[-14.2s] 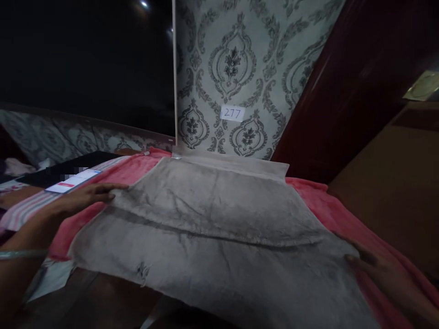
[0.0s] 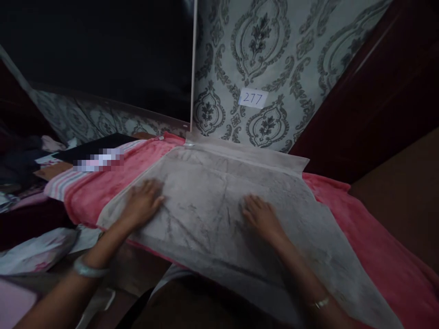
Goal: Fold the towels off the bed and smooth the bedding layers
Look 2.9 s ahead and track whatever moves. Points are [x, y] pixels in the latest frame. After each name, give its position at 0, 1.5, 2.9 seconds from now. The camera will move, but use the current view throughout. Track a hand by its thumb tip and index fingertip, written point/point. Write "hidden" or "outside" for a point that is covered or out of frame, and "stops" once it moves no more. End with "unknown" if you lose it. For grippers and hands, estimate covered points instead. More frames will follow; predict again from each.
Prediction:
right hand: [245, 213]/[245, 200] [231, 187]/[231, 177] [285, 197]/[286, 187]

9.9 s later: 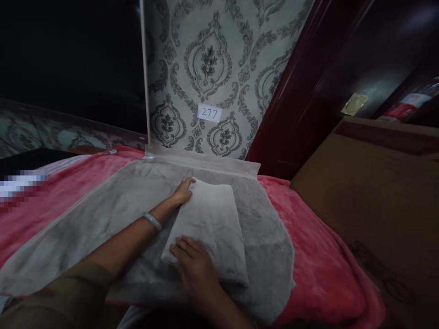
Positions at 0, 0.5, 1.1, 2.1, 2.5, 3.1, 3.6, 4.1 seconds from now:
left hand: [188, 195]/[194, 182] [180, 196]/[185, 185] [206, 216]/[209, 202] [192, 270]/[213, 252] [191, 269]/[209, 254] [178, 261]/[195, 244] [179, 264]/[194, 246] [193, 233]/[191, 207]
right hand: [173, 264]/[167, 249] [159, 274]/[152, 263] [207, 235]/[207, 219] [201, 205]/[197, 195] [205, 193]/[204, 185] [181, 208]/[176, 198] [186, 193]/[185, 184] [185, 249]/[181, 224]

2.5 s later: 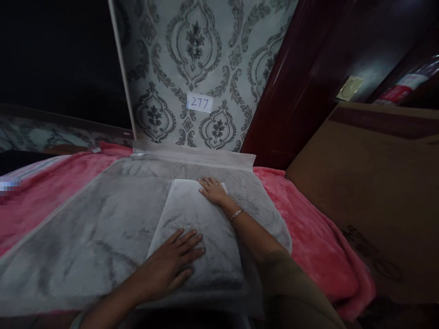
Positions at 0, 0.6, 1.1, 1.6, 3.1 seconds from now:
left hand: [188, 270]/[206, 254] [175, 263]/[191, 244] [175, 267]/[190, 247] [188, 234]/[185, 206] [197, 291]/[219, 275]
right hand: [199, 190]/[198, 181] [174, 207]/[169, 197] [179, 191]/[178, 182] [181, 250]/[175, 225] [200, 212]/[194, 198]

